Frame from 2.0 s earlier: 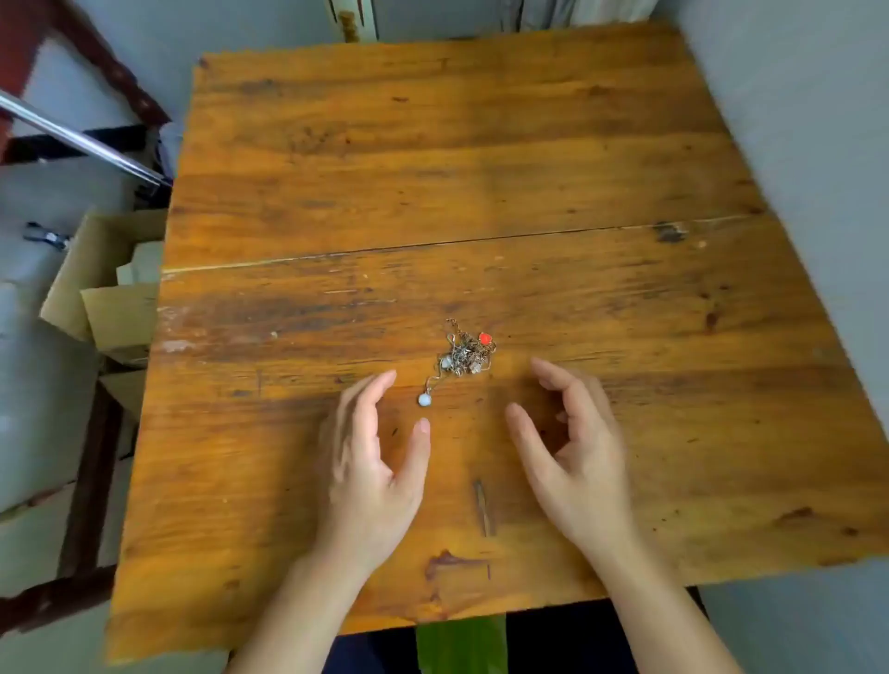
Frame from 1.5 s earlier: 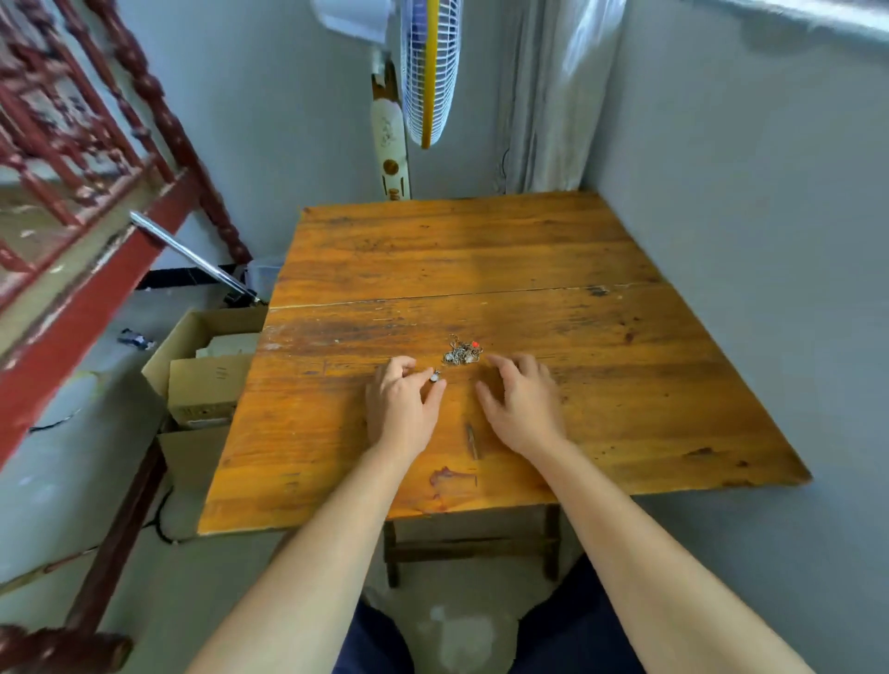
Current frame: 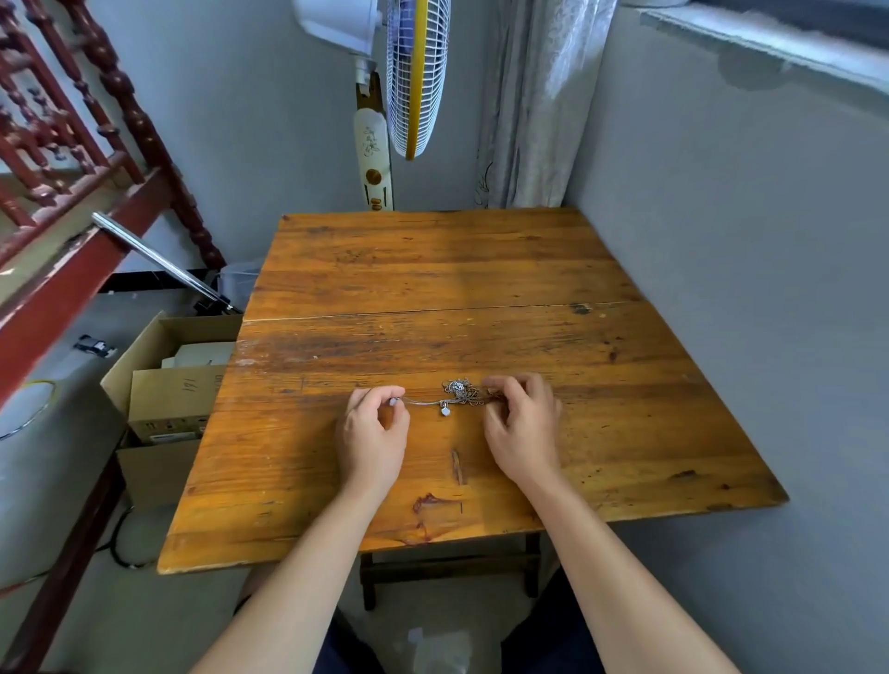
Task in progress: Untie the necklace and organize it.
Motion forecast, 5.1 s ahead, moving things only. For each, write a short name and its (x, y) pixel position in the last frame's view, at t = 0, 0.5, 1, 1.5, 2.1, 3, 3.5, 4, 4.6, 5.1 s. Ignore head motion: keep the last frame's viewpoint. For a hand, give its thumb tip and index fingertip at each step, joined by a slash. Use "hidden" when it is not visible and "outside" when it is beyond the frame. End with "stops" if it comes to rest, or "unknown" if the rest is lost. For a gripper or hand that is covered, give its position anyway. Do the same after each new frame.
tangled silver pendant necklaces: (457, 393) (457, 392) (458, 393) (457, 394) (452, 403) (455, 437) (457, 436) (457, 432) (421, 440) (453, 415)
thin necklace with red pendant: (485, 397) hidden hidden hidden hidden (482, 441) (490, 440) (487, 443) hidden hidden
left hand: (396, 402)/(403, 391) (403, 399)/(407, 394) (448, 427)/(461, 401) (449, 427)/(456, 401) (417, 444)/(408, 431) (374, 493)/(364, 499) (417, 437)/(418, 406) (392, 438)/(394, 437) (387, 416)/(395, 417) (388, 381)/(396, 369)
right hand: (492, 404)/(486, 382) (476, 394)/(480, 395) (479, 396)/(476, 393) (480, 395)/(477, 393) (456, 420)/(454, 401) (502, 446)/(512, 426) (501, 448)/(508, 428) (503, 447)/(505, 445) (425, 435)/(426, 417) (467, 416)/(468, 412)

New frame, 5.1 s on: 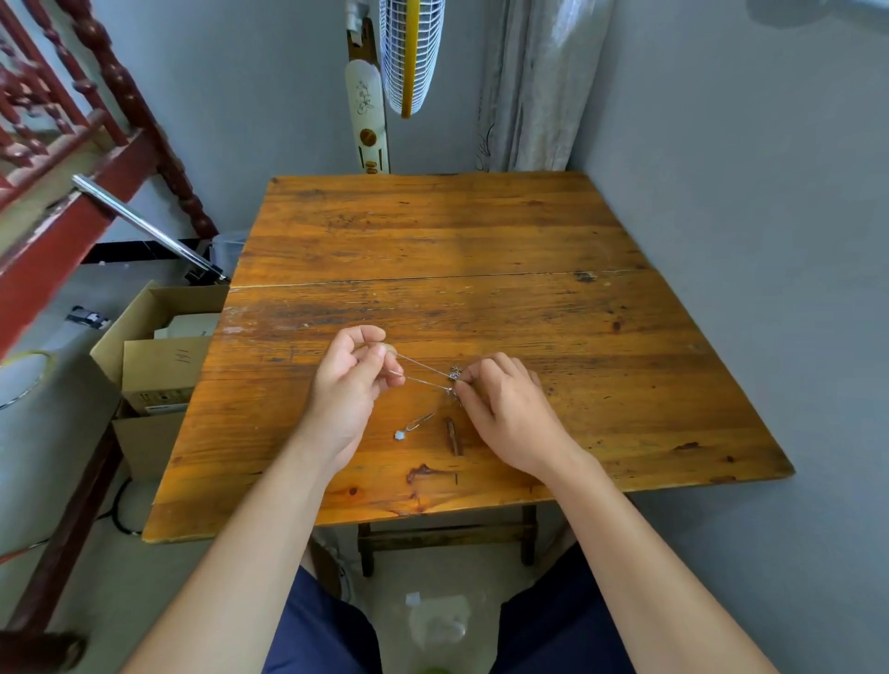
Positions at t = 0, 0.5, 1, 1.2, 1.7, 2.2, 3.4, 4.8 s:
tangled silver pendant necklaces: (449, 385) (454, 390) (461, 395) (464, 394) (448, 398) (427, 395) (419, 395) (436, 406)
thin necklace with red pendant: hidden hidden hidden hidden hidden hidden (486, 393) (474, 419)
left hand: (379, 348)/(388, 336) (391, 360)/(393, 343) (445, 391)/(446, 387) (458, 390)/(457, 386) (343, 330)/(345, 321) (288, 338)/(274, 324) (361, 436)/(355, 438) (425, 315)/(429, 315)
right hand: (463, 386)/(464, 382) (469, 374)/(467, 379) (485, 385)/(483, 384) (487, 388)/(486, 388) (479, 396)/(482, 400) (477, 397)/(490, 423) (508, 393)/(509, 384) (491, 413)/(494, 433)

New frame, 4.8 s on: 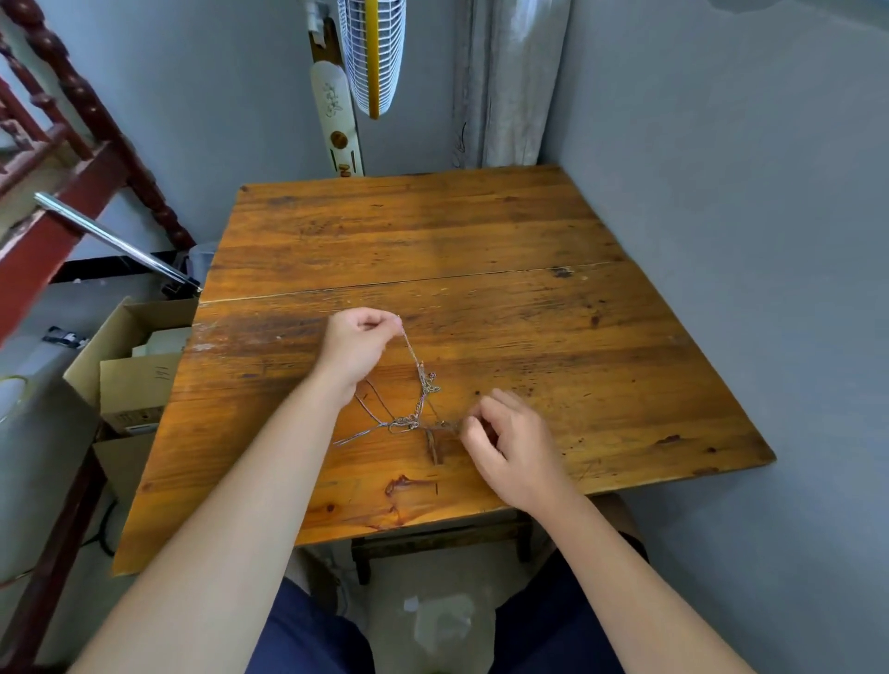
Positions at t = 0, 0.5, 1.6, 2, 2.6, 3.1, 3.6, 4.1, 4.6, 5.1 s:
tangled silver pendant necklaces: (413, 414) (417, 417) (425, 402) (434, 398) (445, 400) (444, 401) (424, 411) (438, 408) (442, 407) (431, 420)
thin necklace with red pendant: (451, 425) (482, 404) (484, 422) (482, 419) (482, 415) (496, 416) (489, 426) stops
left hand: (398, 321)/(402, 320) (426, 272)/(422, 266) (415, 363)/(418, 365) (439, 401)/(437, 389) (442, 401)/(443, 391) (437, 387)/(438, 393) (436, 424)/(432, 393) (442, 395)/(442, 398) (443, 397)/(442, 395) (434, 397)/(436, 399)
right hand: (468, 418)/(472, 438) (439, 461)/(453, 462) (509, 425)/(511, 417) (508, 417)/(509, 410) (504, 411)/(507, 405) (488, 402)/(489, 391) (467, 421)/(474, 397) stops

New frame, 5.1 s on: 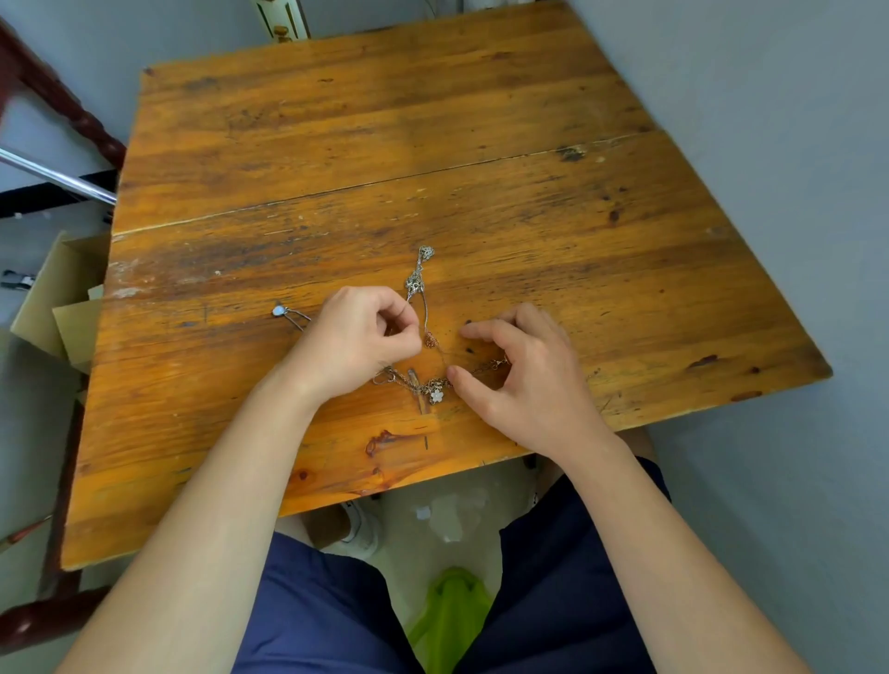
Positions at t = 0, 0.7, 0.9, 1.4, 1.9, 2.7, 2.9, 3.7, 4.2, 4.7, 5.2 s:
tangled silver pendant necklaces: (413, 364) (384, 363) (384, 363) (384, 366) (394, 369) (393, 367) (395, 366) (411, 329) (405, 339) (406, 337) (399, 340)
thin necklace with red pendant: (479, 361) (440, 338) (450, 332) (473, 351) (492, 361) (502, 345) (516, 341) (519, 345) (496, 347) (498, 352) (491, 345)
left hand: (415, 336)/(417, 339) (415, 314)/(409, 303) (417, 313)/(409, 303) (413, 309)/(410, 299) (411, 303)/(438, 295) (399, 298)/(430, 287) (404, 298)/(428, 283) (457, 351)/(434, 341) (428, 402)/(425, 391) (415, 415)/(412, 415) (411, 417)/(408, 415)
right hand: (451, 369)/(466, 329) (435, 336)/(443, 321) (460, 331)/(459, 327) (517, 318)/(490, 309) (518, 356)/(518, 349) (526, 309)/(520, 312) (530, 293)/(522, 292) (567, 284)/(560, 262) (537, 323)/(530, 298) (543, 282)/(535, 259) (499, 361)/(492, 350)

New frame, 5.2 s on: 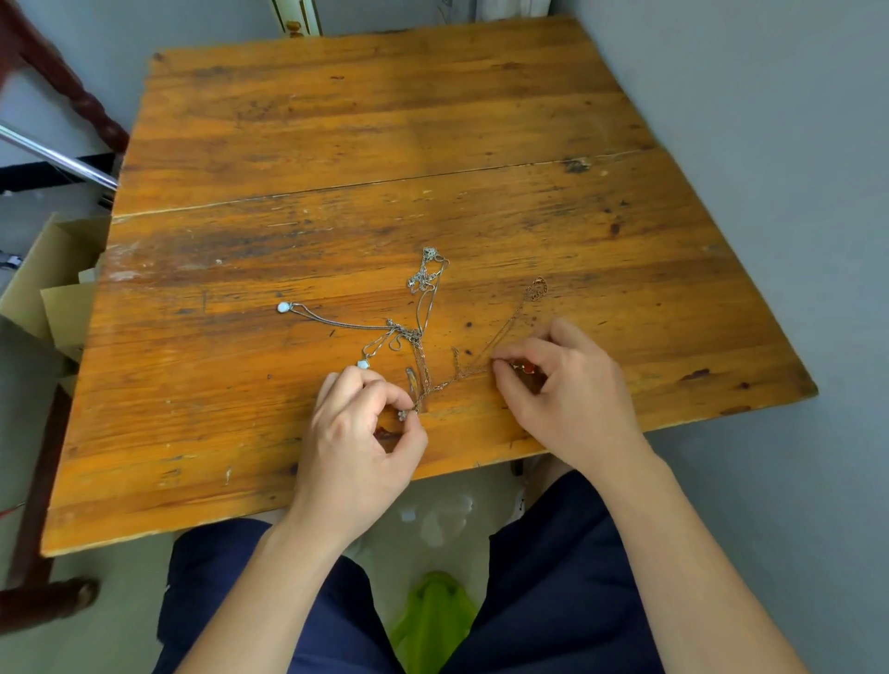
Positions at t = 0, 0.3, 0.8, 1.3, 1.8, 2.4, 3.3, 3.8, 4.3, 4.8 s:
tangled silver pendant necklaces: (408, 333) (403, 335) (403, 339) (416, 344) (421, 347) (421, 351) (443, 312) (443, 312) (439, 327) (451, 346)
thin necklace with red pendant: (490, 347) (465, 366) (489, 361) (486, 371) (486, 373) (486, 381) (515, 351) (511, 400) stops
left hand: (408, 415)/(405, 412) (410, 411)/(418, 371) (412, 408)/(427, 375) (410, 408)/(425, 377) (411, 411)/(434, 376) (429, 384)/(449, 376) (524, 302)/(524, 297) (500, 345)/(498, 324) (486, 335)/(488, 337) (446, 379)/(442, 375)
right hand: (498, 363)/(492, 353) (453, 346)/(454, 341) (500, 369)/(499, 364) (492, 430)/(492, 425) (513, 399)/(508, 375) (533, 391)/(527, 390) (513, 409)/(507, 401) (539, 364)/(535, 339) (536, 341)/(530, 338) (491, 380)/(489, 374)

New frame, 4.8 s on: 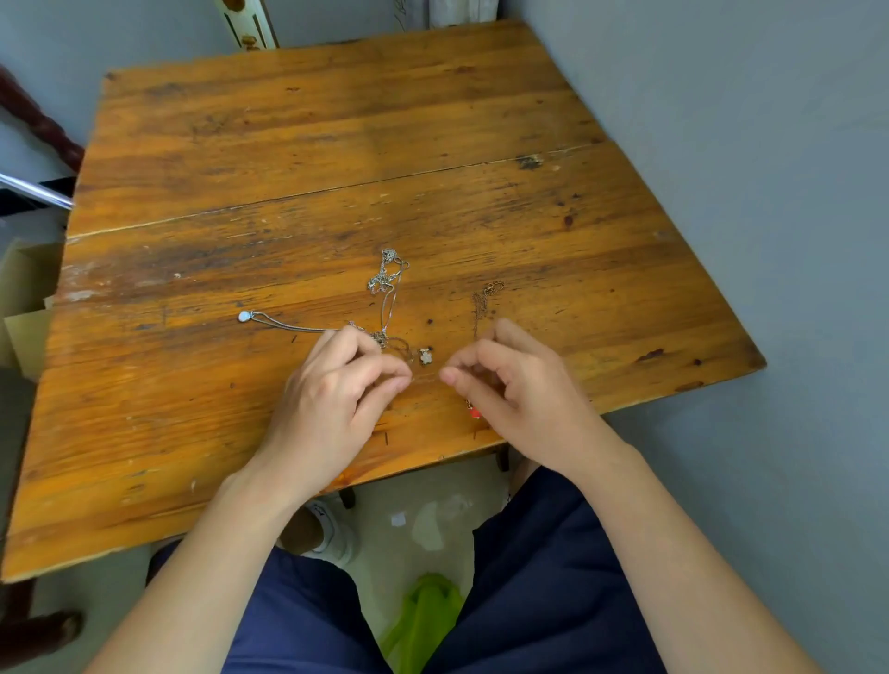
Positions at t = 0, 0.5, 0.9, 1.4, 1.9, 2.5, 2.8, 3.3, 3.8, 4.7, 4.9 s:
tangled silver pendant necklaces: (382, 335) (347, 354) (353, 364) (369, 370) (343, 350) (305, 348) (290, 339) (304, 363) (266, 363) (239, 353) (242, 364)
left hand: (405, 374)/(403, 372) (388, 426)/(398, 413) (389, 425)/(398, 414) (375, 385)/(379, 367) (325, 342)/(322, 345) (286, 341)/(278, 338) (257, 329)/(243, 321) (270, 321)/(250, 298) (233, 308)/(244, 307) (162, 294)/(155, 285) (163, 296)/(156, 292)
right hand: (448, 372)/(448, 367) (415, 376)/(410, 342) (448, 335)/(443, 318) (448, 338)/(442, 316) (451, 335)/(449, 318) (459, 325)/(463, 310) (459, 327)/(463, 311) (462, 329)/(458, 309) (361, 340)/(366, 313) (354, 326)/(368, 332) (353, 331)/(373, 355)

